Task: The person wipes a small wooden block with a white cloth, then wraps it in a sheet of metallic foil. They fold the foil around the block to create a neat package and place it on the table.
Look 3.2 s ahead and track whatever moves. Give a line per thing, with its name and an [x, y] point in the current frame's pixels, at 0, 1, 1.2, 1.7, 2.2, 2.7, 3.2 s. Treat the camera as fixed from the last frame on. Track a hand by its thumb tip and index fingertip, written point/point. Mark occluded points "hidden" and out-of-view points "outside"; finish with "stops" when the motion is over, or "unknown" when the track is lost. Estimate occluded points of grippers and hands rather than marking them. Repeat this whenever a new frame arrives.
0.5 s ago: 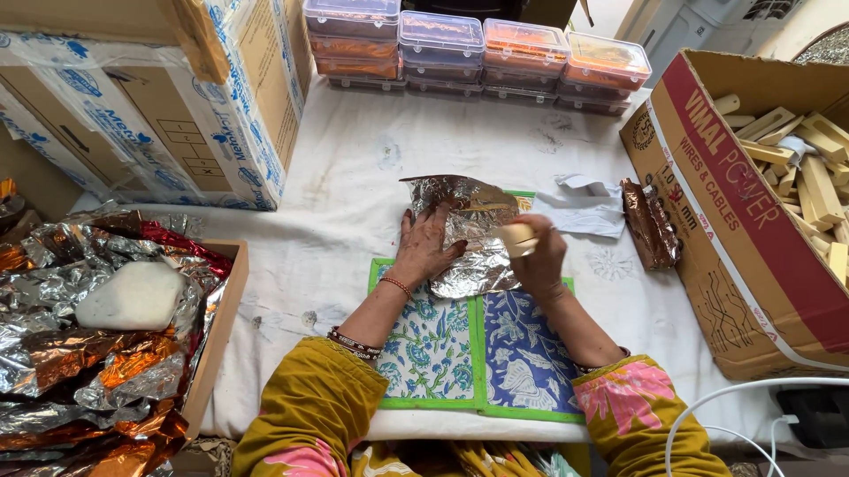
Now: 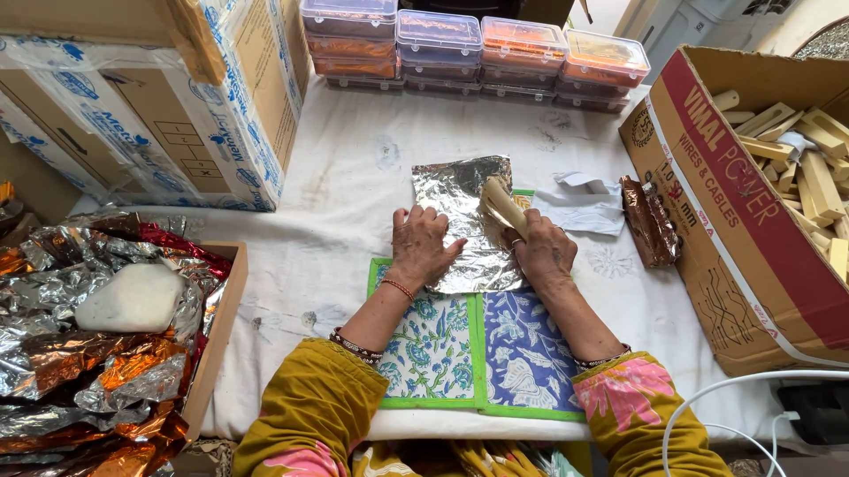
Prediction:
silver foil sheet: [466, 225] [478, 206] [488, 202] [482, 219] [481, 234] [455, 231] [459, 217]
small wooden block: [505, 208] [477, 236] [480, 222] [475, 228] [497, 215] [477, 217] [493, 213]
left hand: [467, 247]/[444, 230] [462, 243]/[456, 241] [467, 259]/[460, 249] [448, 217]/[443, 212] [471, 269]/[468, 244] [440, 222]/[438, 209] [442, 240]/[444, 210]
right hand: [518, 242]/[528, 217] [480, 256]/[485, 228] [491, 244]/[499, 220] [491, 244]/[497, 222] [506, 237]/[523, 224] [491, 238]/[500, 211] [506, 236]/[519, 213]

